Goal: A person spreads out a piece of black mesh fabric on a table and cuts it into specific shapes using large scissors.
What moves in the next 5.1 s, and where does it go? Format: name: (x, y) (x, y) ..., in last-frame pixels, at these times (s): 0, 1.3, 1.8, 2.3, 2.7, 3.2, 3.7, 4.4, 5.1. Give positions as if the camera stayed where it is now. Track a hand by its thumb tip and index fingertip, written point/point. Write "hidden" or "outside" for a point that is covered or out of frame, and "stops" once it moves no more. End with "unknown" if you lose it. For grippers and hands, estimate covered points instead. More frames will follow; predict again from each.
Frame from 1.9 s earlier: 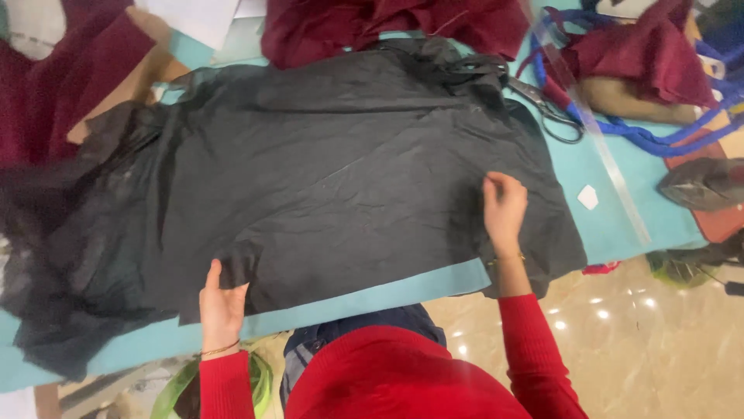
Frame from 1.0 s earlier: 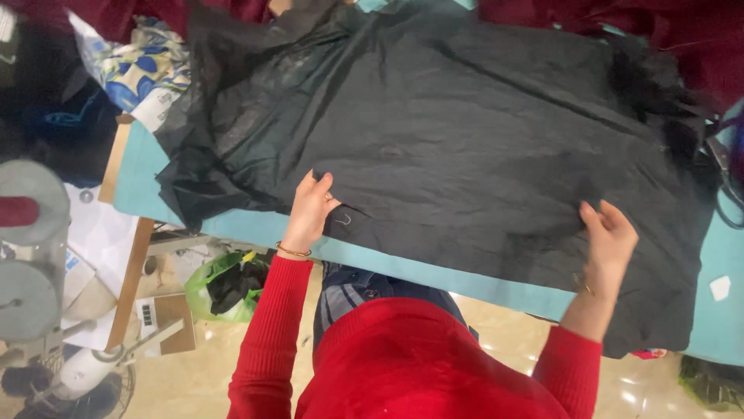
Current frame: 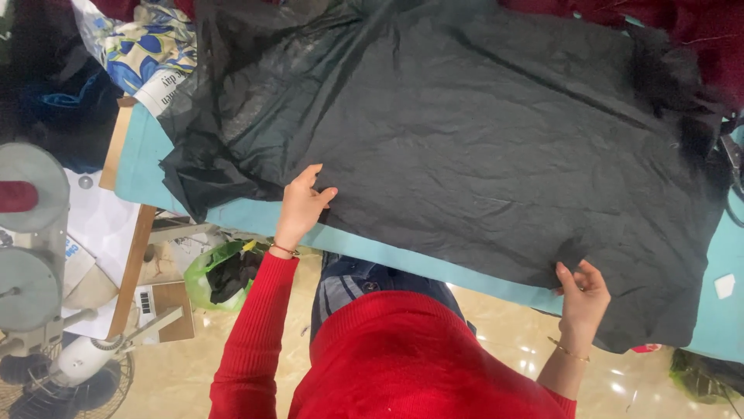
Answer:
large black mesh fabric: (453, 140) (452, 135) (460, 141) (466, 139) (474, 140) (472, 137) (470, 140) (463, 143) (457, 142)
left hand: (334, 191)/(323, 167) (315, 165)/(307, 152) (321, 170)/(314, 148) (322, 172)/(319, 152) (323, 172)/(320, 153) (330, 177)/(319, 153) (338, 190)/(325, 157) (338, 196)/(323, 155) (334, 177)/(327, 147)
right hand: (561, 266)/(577, 262) (582, 272)/(591, 268) (628, 252)/(635, 246) (613, 225)/(623, 225) (641, 214)/(653, 213) (621, 219)/(638, 213) (554, 270)/(574, 259) (556, 271)/(578, 258) (566, 272)/(588, 260)

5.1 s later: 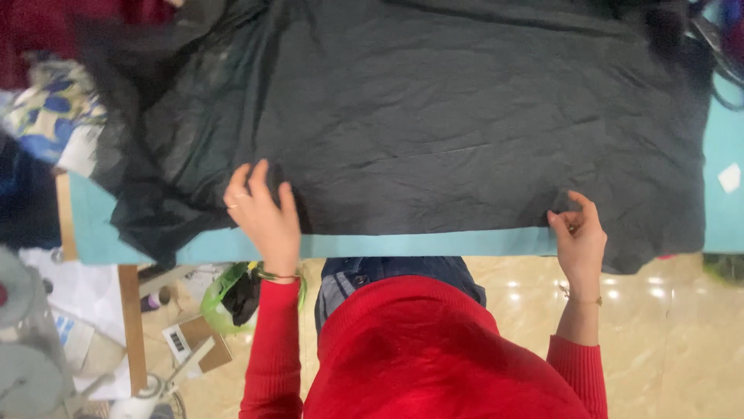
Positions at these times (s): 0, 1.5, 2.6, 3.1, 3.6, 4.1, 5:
large black mesh fabric: (407, 111) (438, 108) (393, 108) (416, 108) (424, 109) (419, 116) (419, 116)
large black tailor scissors: (716, 54) (716, 54) (716, 54) (716, 54) (716, 54) (716, 54) (723, 88)
left hand: (286, 187)/(264, 162) (573, 192)/(595, 153) (557, 195)/(566, 155) (559, 172)/(566, 135) (577, 210)/(582, 170) (574, 266)/(591, 228) (453, 227)/(430, 199)
right hand: (551, 214)/(571, 195) (662, 242)/(674, 229) (674, 76)/(687, 80) (634, 152)/(665, 126) (700, 133)/(730, 114) (726, 91)/outside (726, 127)/(739, 126)

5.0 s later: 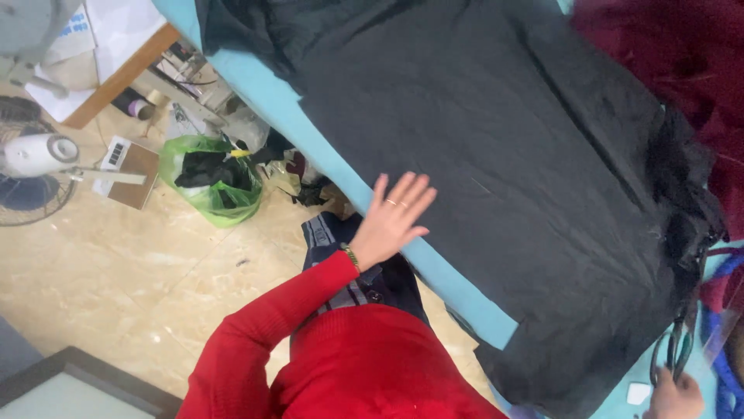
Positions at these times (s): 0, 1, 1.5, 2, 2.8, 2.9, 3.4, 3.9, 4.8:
large black tailor scissors: (682, 322) (459, 403) (459, 373) (474, 366) (470, 359) (469, 359) (470, 351) (470, 345) (465, 326)
left hand: (427, 231)/(434, 190) (417, 269)/(456, 261) (430, 291)/(468, 285) (444, 305)/(481, 292) (444, 306)/(480, 288) (444, 306)/(481, 288) (446, 306)/(481, 287) (444, 304)/(484, 285) (453, 304)/(486, 287)
right hand: (661, 361)/(668, 370) (408, 405)/(431, 390) (437, 407)/(391, 377) (442, 379)/(445, 344) (437, 372)/(442, 343) (437, 370)/(442, 343) (441, 362)/(441, 334) (442, 357)/(437, 325) (442, 333)/(440, 315)

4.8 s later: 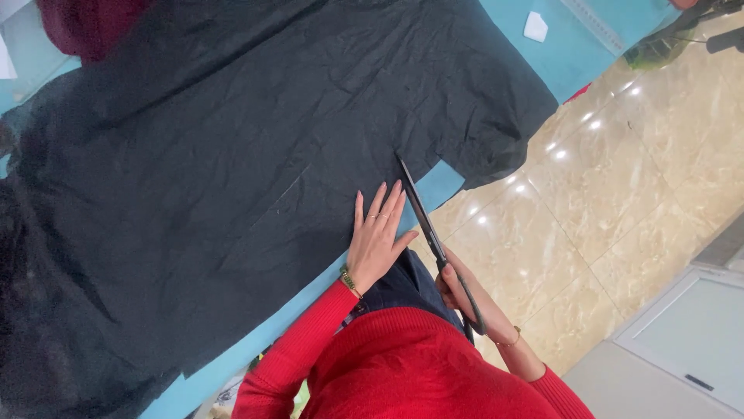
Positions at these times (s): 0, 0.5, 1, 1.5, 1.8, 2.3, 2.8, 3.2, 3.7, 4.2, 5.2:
large black tailor scissors: (437, 250) (421, 248) (404, 238) (387, 224) (382, 217) (376, 201) (379, 187) (380, 179) (383, 181) (433, 178) (478, 125)
left hand: (419, 229)/(406, 191) (406, 225)/(395, 186) (395, 220)/(387, 177) (384, 216)/(380, 173) (381, 211)/(378, 170) (374, 207)/(373, 167) (370, 203)/(370, 165) (367, 204)/(366, 167) (372, 209)/(372, 170) (387, 213)/(394, 190) (435, 171)/(428, 153)
right hand: (443, 261)/(429, 241) (426, 257)/(413, 239) (407, 250)/(390, 245) (386, 239)/(368, 248) (379, 229)/(360, 240) (366, 219)/(347, 223) (368, 202)/(358, 198) (369, 185)/(356, 190) (380, 180)/(359, 184) (445, 164)/(420, 218) (499, 131)/(467, 147)

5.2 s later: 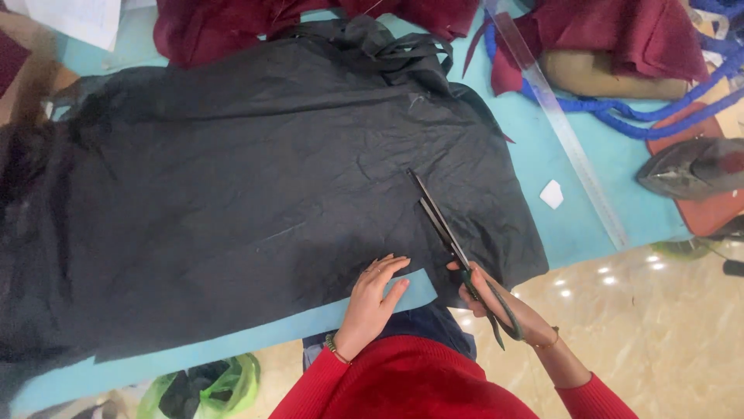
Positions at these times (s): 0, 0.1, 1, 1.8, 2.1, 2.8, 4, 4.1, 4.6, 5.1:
large black tailor scissors: (460, 258) (463, 256) (458, 255) (503, 317) (481, 303) (456, 251) (460, 238) (460, 236) (451, 251) (446, 253)
left hand: (406, 281)/(409, 261) (408, 282)/(410, 261) (381, 321)/(387, 297) (360, 326)/(370, 306) (374, 308)/(381, 290) (381, 299)/(380, 289) (384, 284)/(379, 283) (386, 281)/(376, 284) (380, 282)/(375, 284) (376, 283)/(376, 283)
right hand: (475, 275)/(445, 272) (474, 268)/(446, 269) (471, 261)/(450, 273) (527, 313)/(503, 332) (501, 301)/(525, 318) (481, 249)/(457, 247) (488, 243)/(461, 236) (489, 242)/(462, 234) (476, 256)/(455, 259) (470, 257)/(451, 260)

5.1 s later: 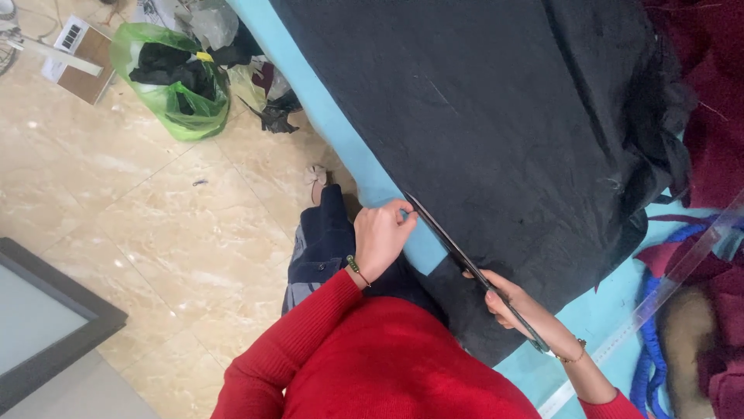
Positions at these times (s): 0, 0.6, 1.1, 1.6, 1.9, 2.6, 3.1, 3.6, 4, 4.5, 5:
large black tailor scissors: (472, 269) (462, 254) (451, 237) (442, 226) (437, 219) (409, 187) (392, 164) (378, 143) (365, 124) (358, 113) (360, 210)
thin black fabric strip: hidden hidden (407, 203) (401, 197) (395, 190) (383, 186) (369, 178) (365, 166) (361, 153) (353, 141) (292, 112)
left hand: (413, 212)/(410, 212) (411, 220)/(409, 221) (408, 223)/(408, 225) (404, 224)/(406, 228) (402, 224)/(402, 229) (390, 231)/(388, 235) (374, 236)/(370, 239) (363, 239)/(361, 243) (356, 242)/(354, 241) (338, 239)/(336, 232) (258, 156)/(259, 158)
right hand: (485, 292)/(462, 276) (473, 273)/(458, 260) (465, 254)/(446, 243) (451, 236)/(434, 231) (443, 230)/(429, 225) (418, 197)/(405, 202) (397, 171)/(390, 180) (379, 145)/(380, 155) (360, 122)/(371, 135) (349, 110)/(359, 128) (348, 240)/(372, 205)

